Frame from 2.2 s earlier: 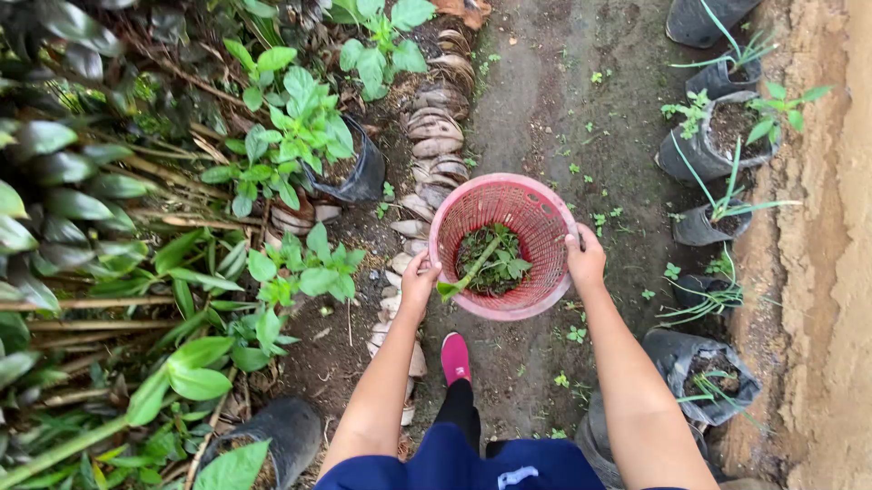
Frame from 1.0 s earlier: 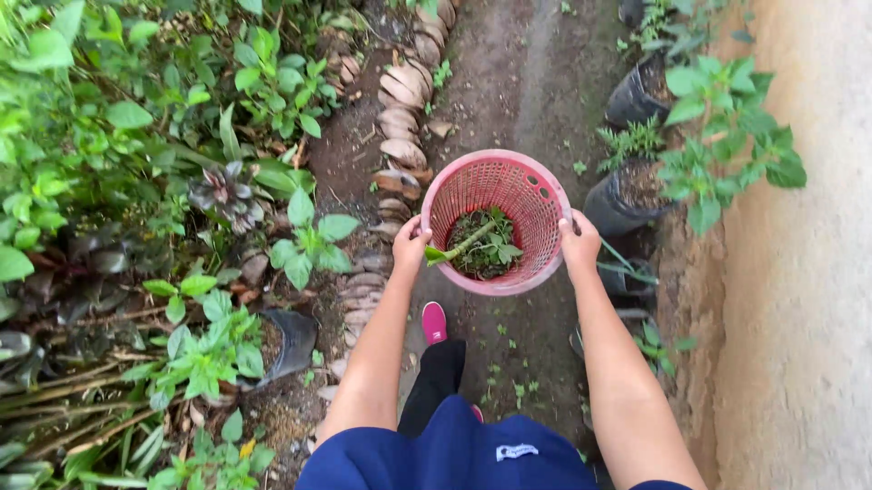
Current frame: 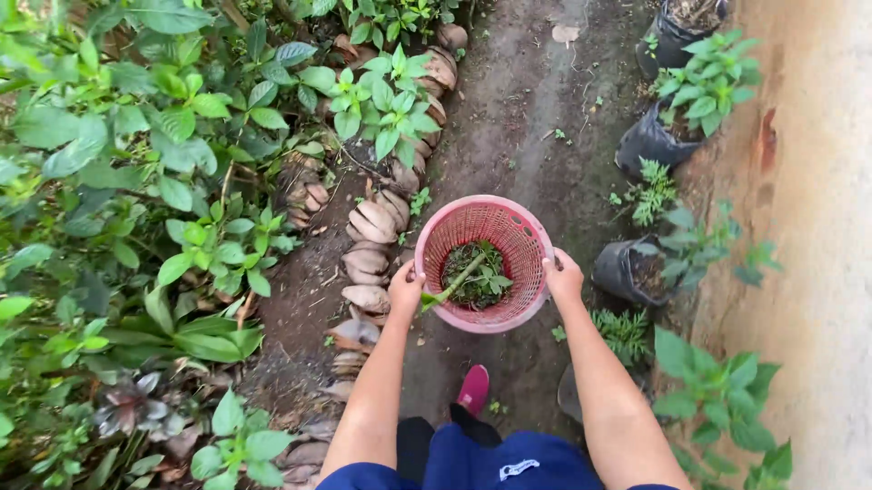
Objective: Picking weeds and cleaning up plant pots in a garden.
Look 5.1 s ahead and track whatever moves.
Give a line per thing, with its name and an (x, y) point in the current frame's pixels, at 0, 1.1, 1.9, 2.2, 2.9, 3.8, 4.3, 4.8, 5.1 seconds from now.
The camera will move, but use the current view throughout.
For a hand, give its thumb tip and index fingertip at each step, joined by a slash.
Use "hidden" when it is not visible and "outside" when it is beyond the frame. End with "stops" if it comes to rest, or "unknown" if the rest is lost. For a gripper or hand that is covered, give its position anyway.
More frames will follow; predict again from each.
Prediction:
pink plastic basket: (484, 263) (480, 189) (509, 193) stops
leafy green weed clump: (420, 201) (420, 201) (420, 201) (420, 201) (386, 236) (382, 214) (389, 219) (492, 197) (482, 176)
left hand: (424, 274)/(418, 257) (447, 277)/(435, 260) (460, 320)/(458, 315) (438, 332)/(434, 326) (443, 297)/(439, 293) (446, 307)/(438, 303) (445, 316)/(439, 310) (449, 316)/(445, 307) (424, 334)/(414, 319)
right hand: (545, 259)/(549, 247) (557, 231)/(552, 217) (596, 308)/(593, 306) (487, 299)/(486, 290) (454, 244)/(451, 240) (442, 274)/(437, 247) (450, 269)/(443, 264) (541, 212)/(539, 209) (536, 207)/(549, 175)

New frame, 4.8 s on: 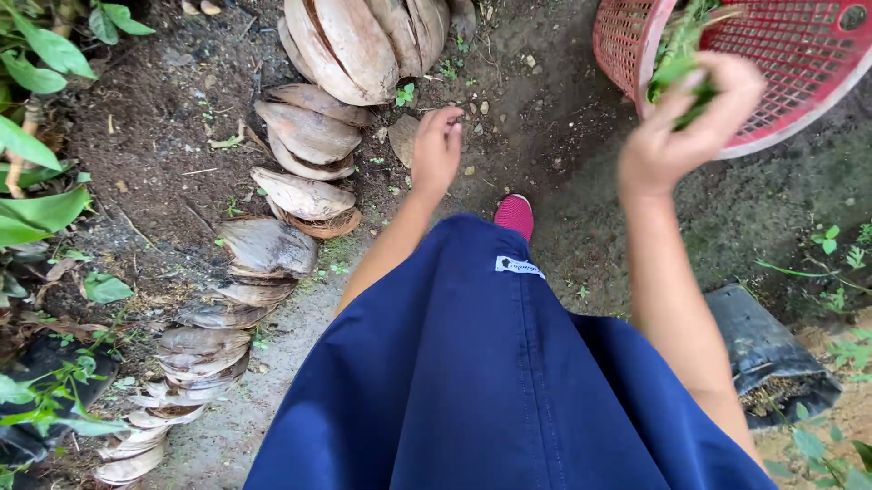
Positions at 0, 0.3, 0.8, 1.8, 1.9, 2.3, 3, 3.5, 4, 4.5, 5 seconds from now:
pink plastic basket: (736, 65) (736, 65) (736, 65) (736, 65) (736, 65) (736, 65) (625, 39) (449, 51) (241, 99) (246, 125) (241, 164)
leafy green weed clump: (685, 90) (709, 15) hidden hidden hidden hidden hidden hidden hidden hidden hidden
small green weed sprig: (405, 94) (405, 94) (409, 102) (510, 98) (535, 85) (676, 38) hidden hidden hidden hidden hidden
left hand: (458, 125)/(458, 109) (418, 129)/(412, 105) (433, 121)/(430, 96) (528, 85)/(522, 82) (553, 78)/(544, 72) (548, 60)/(542, 41) (500, 109)/(483, 92) (421, 117)/(396, 93) (339, 164)/(301, 162) (352, 194)/(313, 203) (341, 243)/(286, 251)
right hand: (692, 72)/(695, 64) (691, 51)/(774, 4) (467, 104)/(466, 77) (531, 87)/(528, 70) (553, 87)/(554, 67) (671, 24)/(675, 14) (631, 119)/(643, 115) (567, 31)/(570, 21) outside outside outside

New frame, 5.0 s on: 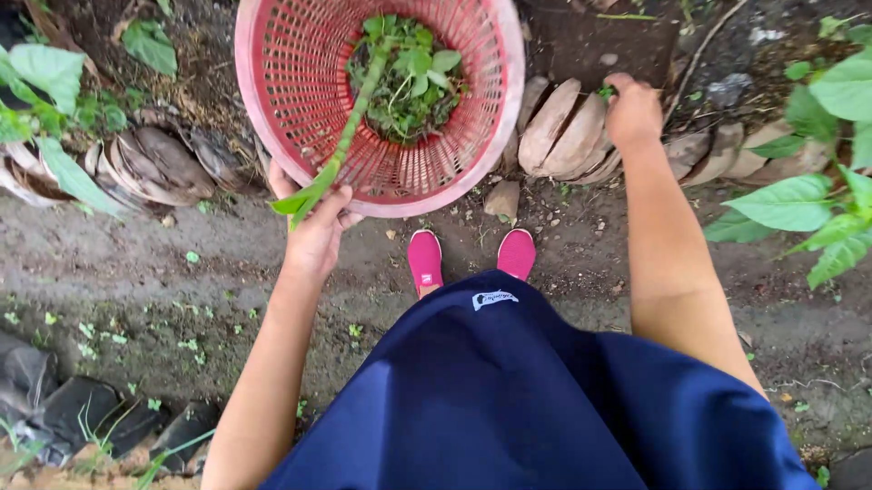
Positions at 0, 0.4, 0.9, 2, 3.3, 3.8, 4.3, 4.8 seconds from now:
pink plastic basket: (379, 88) (393, 107) (390, 89) (511, 9) (608, 136) (741, 212) (835, 273) outside
left hand: (345, 192)/(287, 149) (348, 205)/(279, 156) (365, 171)/(305, 138) (420, 41)/(394, 18) (481, 49)/(479, 14) (607, 64)/(613, 33) (702, 96)/(708, 69) (793, 136)/(800, 115)
right hand: (615, 97)/(608, 79) (603, 106)/(591, 83) (620, 84)/(611, 69) (519, 46)/(508, 8) (629, 158)/(652, 157) (703, 226)/(725, 230) (745, 269)/(764, 273) (763, 314)/(776, 322)

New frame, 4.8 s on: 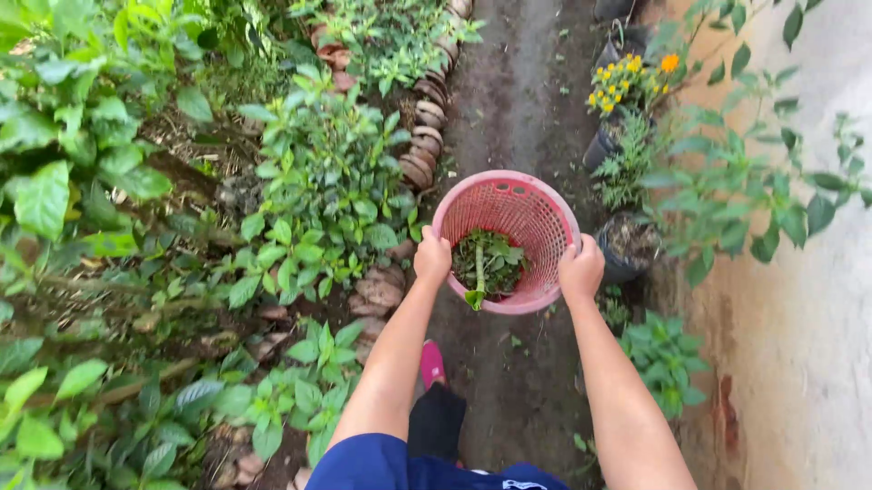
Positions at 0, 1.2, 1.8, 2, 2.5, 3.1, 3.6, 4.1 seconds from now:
pink plastic basket: (505, 242) (488, 172) (492, 157) (495, 150) (546, 92) (550, 23) outside outside
left hand: (441, 239)/(430, 235) (428, 175)/(415, 177) (430, 141)/(417, 137) (432, 133)/(419, 130) (488, 82)/(475, 81) (497, 27)/(484, 30) outside outside/(483, 8)
right hand: (570, 246)/(578, 237) (551, 157)/(559, 153) (561, 157)/(576, 156) (566, 154)/(581, 154) (612, 85)/(625, 85) outside/(618, 3) outside outside

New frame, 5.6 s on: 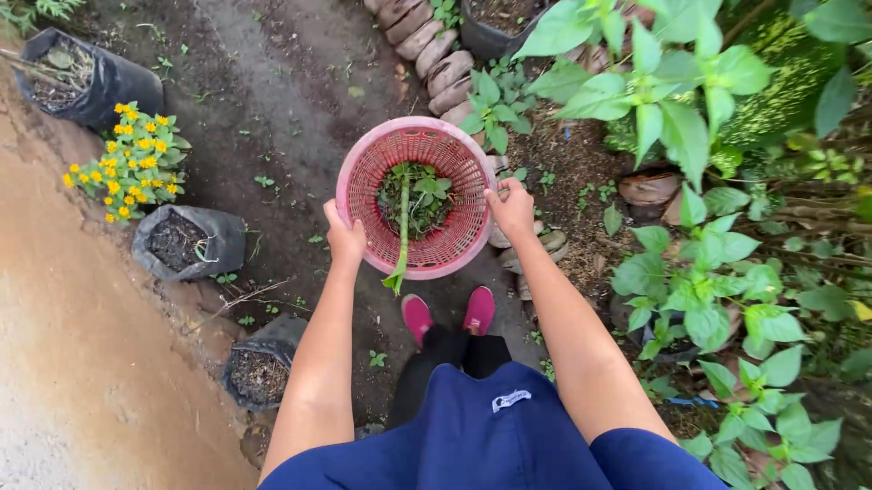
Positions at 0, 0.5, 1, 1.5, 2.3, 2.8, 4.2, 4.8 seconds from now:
pink plastic basket: (416, 197) (408, 220) (411, 211) (407, 206) (412, 220) (407, 220) (407, 225) (410, 234)
broad-leaved weed seedling: (515, 176) (515, 176) (515, 176) (515, 176) (507, 176) (513, 177) (543, 182) hidden
left hand: (357, 220)/(336, 199) (363, 245)/(343, 230) (376, 242)/(357, 233) (375, 229)/(355, 221) (378, 240)/(359, 232) (382, 246)/(363, 243) (460, 216)/(445, 202) (460, 216)/(448, 204)
right hand: (485, 192)/(498, 190) (463, 211)/(472, 207) (462, 201)/(465, 193) (455, 181)/(453, 171) (509, 185)/(513, 181) (524, 186)/(522, 179) (543, 188)/(547, 175) (546, 186)/(543, 184)

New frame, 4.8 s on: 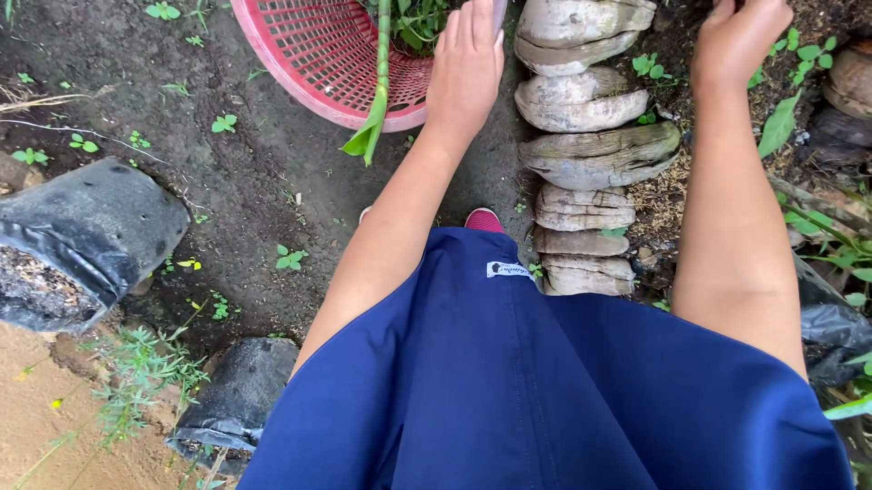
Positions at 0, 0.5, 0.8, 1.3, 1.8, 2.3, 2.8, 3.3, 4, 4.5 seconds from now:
pink plastic basket: (365, 49) (371, 26) (360, 37) outside outside outside outside outside outside outside
left hand: (501, 34)/outside (473, 87)/(481, 21) (464, 74)/(468, 11) (454, 73)/(454, 25) (460, 84)/(460, 26) (462, 79)/(453, 50) (472, 91)/(461, 73) (522, 88)/(512, 48) (690, 81)/(722, 41) (769, 66)/(805, 47)
right hand: (725, 6)/outside (641, 75)/(659, 57) (675, 62)/(666, 54) outside (639, 8)/outside (757, 59)/(771, 47) (747, 46)/(745, 41) (766, 53)/(789, 51) (777, 55)/(778, 45) (805, 77)/(818, 62)

